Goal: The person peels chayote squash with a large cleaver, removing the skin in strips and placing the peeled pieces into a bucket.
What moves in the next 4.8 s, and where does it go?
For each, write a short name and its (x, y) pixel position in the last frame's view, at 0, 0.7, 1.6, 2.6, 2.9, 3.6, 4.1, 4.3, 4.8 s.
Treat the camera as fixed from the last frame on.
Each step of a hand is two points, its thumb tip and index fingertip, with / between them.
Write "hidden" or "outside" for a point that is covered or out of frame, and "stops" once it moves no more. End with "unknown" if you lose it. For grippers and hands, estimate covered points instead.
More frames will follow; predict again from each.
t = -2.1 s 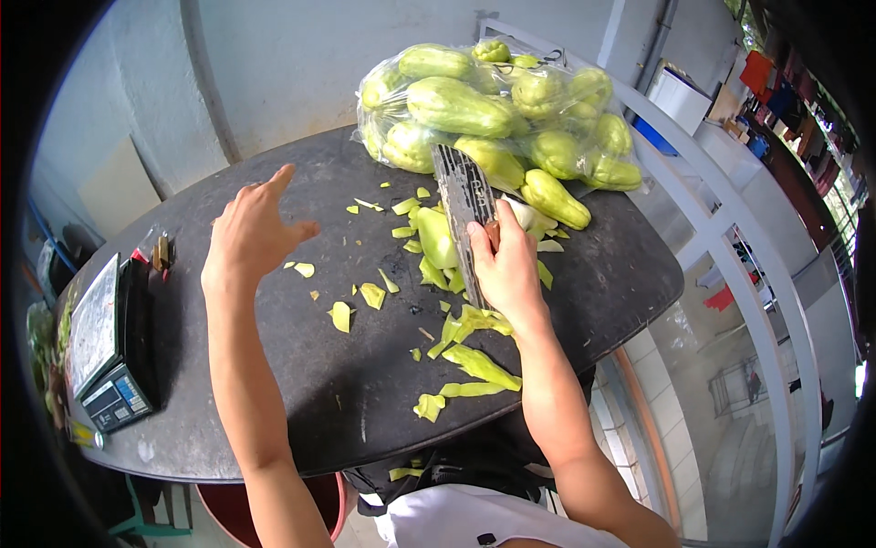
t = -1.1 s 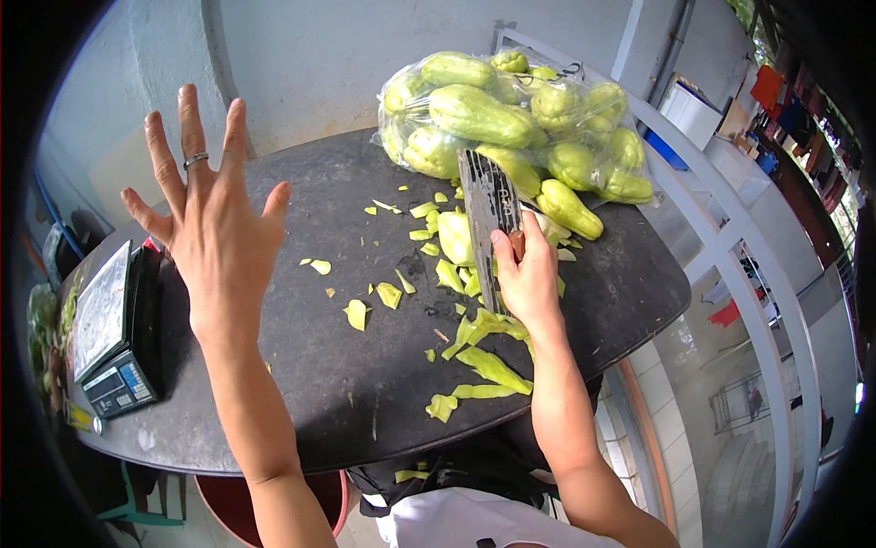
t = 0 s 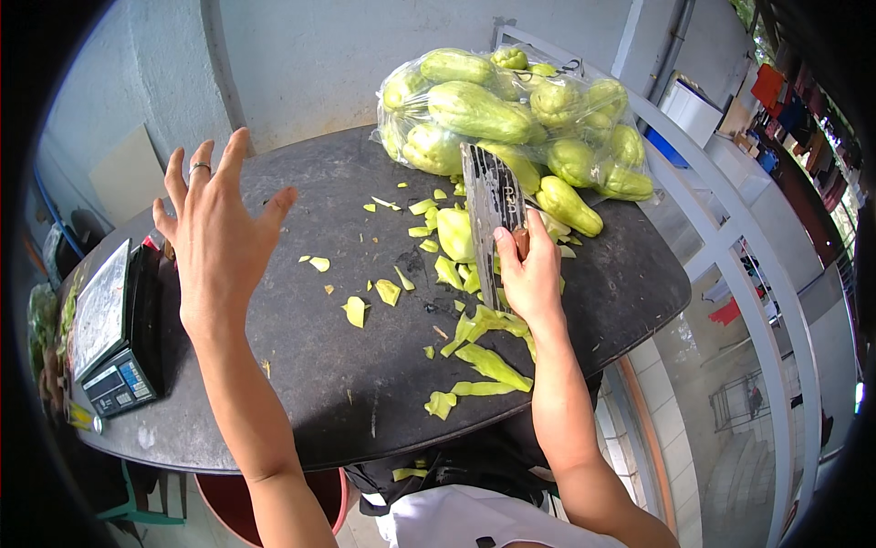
large cleaver with wooden handle: (493, 208) (494, 207) (537, 195) (501, 201) (484, 209) (467, 215) (476, 215) (483, 215) (474, 210)
peeled chayote: (456, 234) (456, 234) (456, 234) (441, 168) (418, 176) (409, 179) (410, 176) stops
left hand: (275, 197)/(234, 139) (284, 200)/(250, 140) (448, 286)/(415, 229) (405, 150)/(434, 137) (385, 154)/(413, 141) (377, 152)/(415, 140) (385, 142)/(404, 142) stops
right hand: (501, 232)/(510, 228) (502, 232)/(512, 228) (538, 215)/(548, 226) (500, 233)/(509, 237) (488, 244)/(496, 229) (472, 249)/(477, 240) (485, 248)/(493, 235) (488, 250)/(496, 235) (484, 252)/(489, 241)

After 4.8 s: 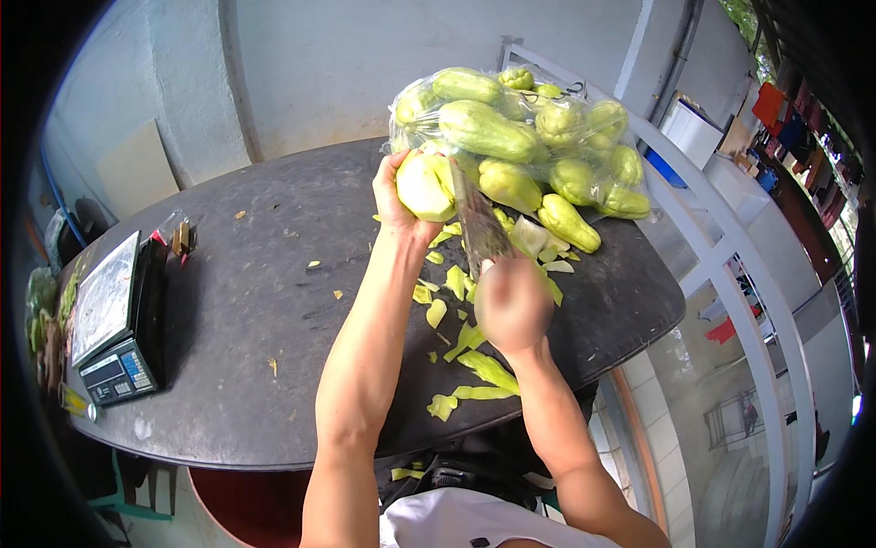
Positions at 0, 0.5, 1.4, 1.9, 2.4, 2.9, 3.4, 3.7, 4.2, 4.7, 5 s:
large cleaver with wooden handle: (479, 223) (488, 231) (484, 227) (482, 230) (481, 229) (480, 223) (479, 227) (483, 227) (481, 238) (478, 242) (479, 251)
peeled chayote: (427, 186) (435, 181) (433, 181) (435, 184) (434, 186) (440, 185) (441, 189) (446, 190) (442, 200) (447, 202) (467, 207)
left hand: (399, 150)/(418, 151) (407, 143)/(426, 144) (407, 140)/(427, 144) (411, 142)/(426, 146) (412, 142)/(421, 144) (416, 146)/(434, 147) (418, 148)/(437, 151) (421, 151)/(443, 149) (420, 157)/(432, 155) (422, 157)/(434, 160) (438, 162)/(448, 165)

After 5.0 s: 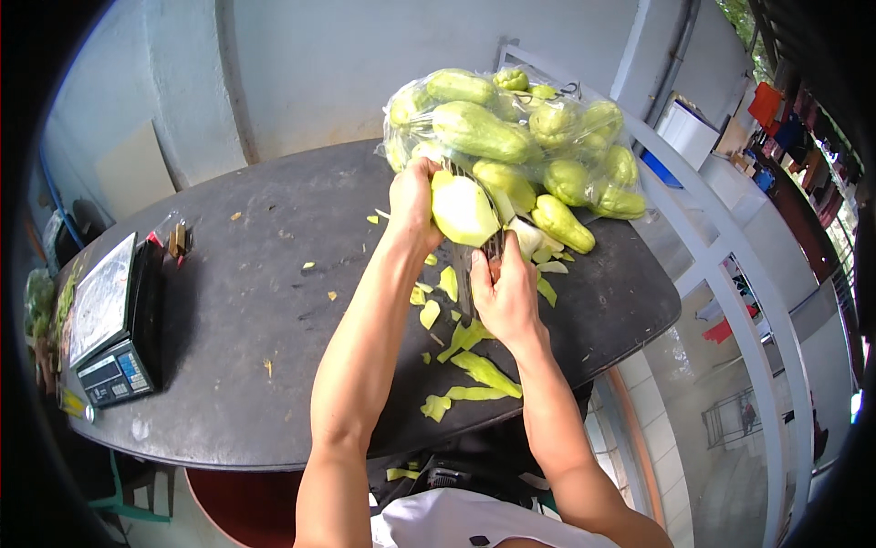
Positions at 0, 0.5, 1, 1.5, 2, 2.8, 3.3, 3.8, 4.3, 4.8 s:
large cleaver with wooden handle: (475, 252) (477, 252) (471, 256) (458, 264) (475, 256) (493, 239) (469, 257) stops
peeled chayote: (463, 208) (469, 213) (475, 213) (466, 220) (412, 210) (428, 197) (410, 185) stops
peeled chayote half: hidden hidden hidden hidden (488, 220) (419, 264) stops
left hand: (434, 163)/(444, 166) (440, 145)/(468, 168) (431, 148)/(487, 176) (422, 169)/(464, 186) (402, 199)/(404, 194) (395, 195)/(419, 183) (379, 179)/(406, 166) (374, 165)/(407, 153) (382, 156)/(418, 145) (391, 159)/(399, 144)
right hand: (476, 253)/(486, 243) (481, 259)/(482, 242) (478, 258)/(481, 254) (467, 259)/(475, 261) (485, 249)/(488, 249) (508, 240)/(506, 240) (488, 255)/(484, 258) stops

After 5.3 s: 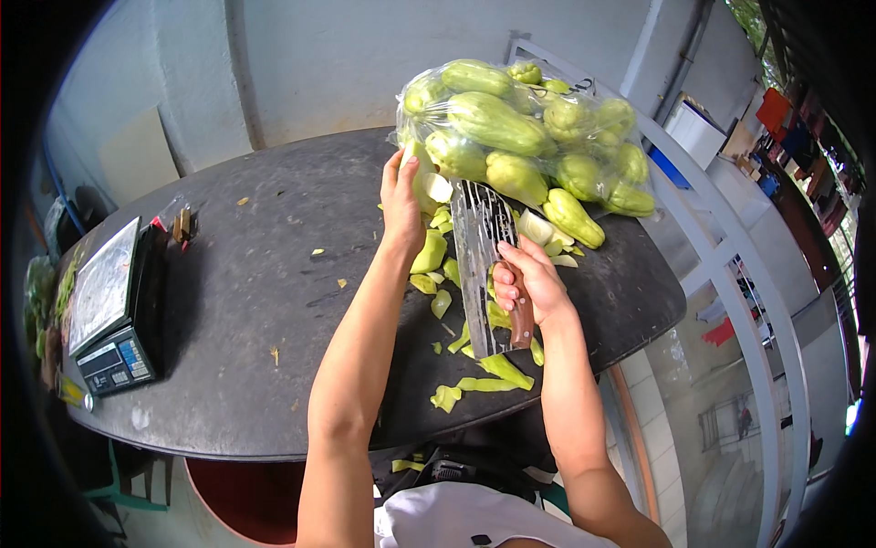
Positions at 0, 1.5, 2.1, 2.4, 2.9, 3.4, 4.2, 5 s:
large cleaver with wooden handle: (482, 247) (508, 228) (520, 220) (522, 217) (523, 220) (531, 213) (540, 202) (426, 214)
peeled chayote: (423, 175) (448, 173) (472, 185) (477, 184) (477, 184) (496, 197) (470, 179) (390, 147)
left hand: (411, 157)/(407, 150) (424, 145)/(462, 140) (459, 154)/(482, 157) (459, 156)/(483, 154) (465, 138)/(488, 142) (490, 156)/(510, 155) (435, 142)/(474, 142) (339, 132)/(370, 107)
right hand: (502, 245)/(503, 248) (512, 238)/(513, 250) (521, 229)/(521, 244) (526, 223)/(524, 237) (525, 228)/(524, 240) (534, 223)/(532, 233) (543, 212)/(546, 228) (465, 263)/(470, 253)

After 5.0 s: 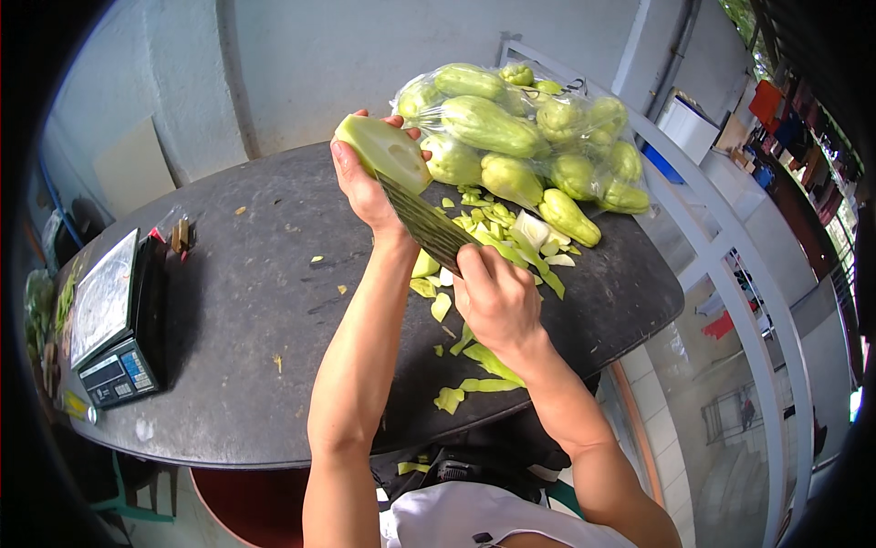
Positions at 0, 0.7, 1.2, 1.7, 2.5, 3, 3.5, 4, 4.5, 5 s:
large cleaver with wooden handle: (422, 219) (427, 212) (427, 224) (406, 206) (399, 174) (424, 160) (484, 180) (481, 205) (482, 202) (491, 191)
peeled chayote: (385, 153) (397, 152) (382, 150) (375, 145) (404, 154) (399, 159) (427, 170) (417, 173) (418, 171) (440, 179)
left hand: (334, 141)/(363, 115) (347, 139)/(379, 114) (325, 137)/(362, 108) (320, 137)/(362, 111) (349, 137)/(388, 118) (361, 127)/(403, 118) (399, 128)/(437, 140) (388, 132)/(430, 134) (392, 127)/(432, 134) (423, 132)/(464, 140)
right hand: (462, 266)/(467, 256) (461, 255)/(466, 249) (454, 267)/(461, 260) (443, 248)/(447, 241) (434, 233)/(438, 221) (446, 203)/(451, 191) (493, 198)/(495, 191) (489, 211)/(500, 225) (485, 212)/(494, 221) (492, 204)/(497, 214)

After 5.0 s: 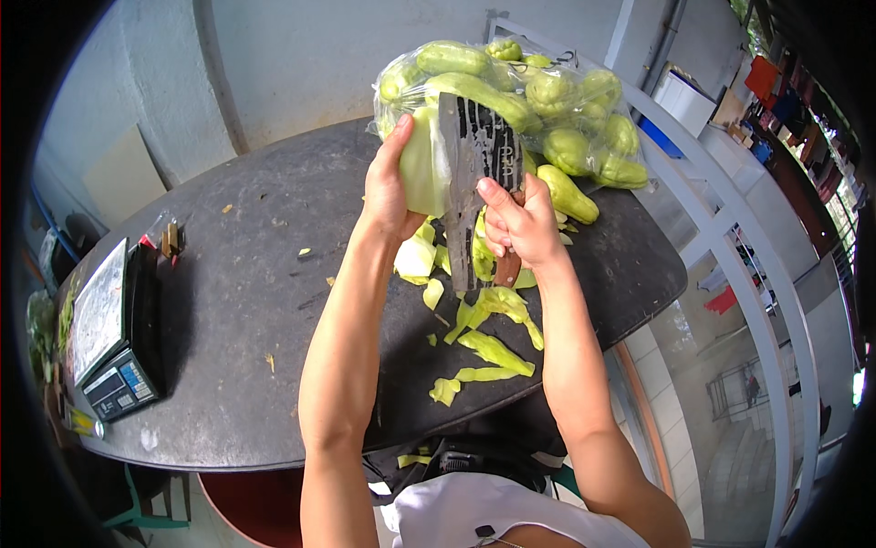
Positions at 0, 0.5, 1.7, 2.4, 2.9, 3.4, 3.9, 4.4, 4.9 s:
large cleaver with wooden handle: (478, 171) (491, 161) (494, 162) (510, 160) (519, 155) (502, 159) (522, 156) (535, 149) (522, 156)
peeled chayote: (423, 162) (441, 174) (437, 153) (405, 165) (327, 303) (297, 493) hidden hidden hidden
left hand: (400, 113)/(446, 119) (432, 126)/(462, 133) (472, 169)/(447, 146) (382, 137)/(419, 124) (295, 279)/(363, 250) (295, 482)/(295, 475) (337, 486)/(343, 486) (393, 250)/(389, 231) (407, 262)/(397, 235)
right hand: (479, 185)/(485, 195) (493, 174)/(503, 197) (501, 171)/(508, 199) (515, 168)/(518, 189) (520, 168)/(524, 185) (502, 169)/(505, 183) (522, 165)/(523, 178) (531, 162)/(532, 176) (519, 170)/(524, 178)

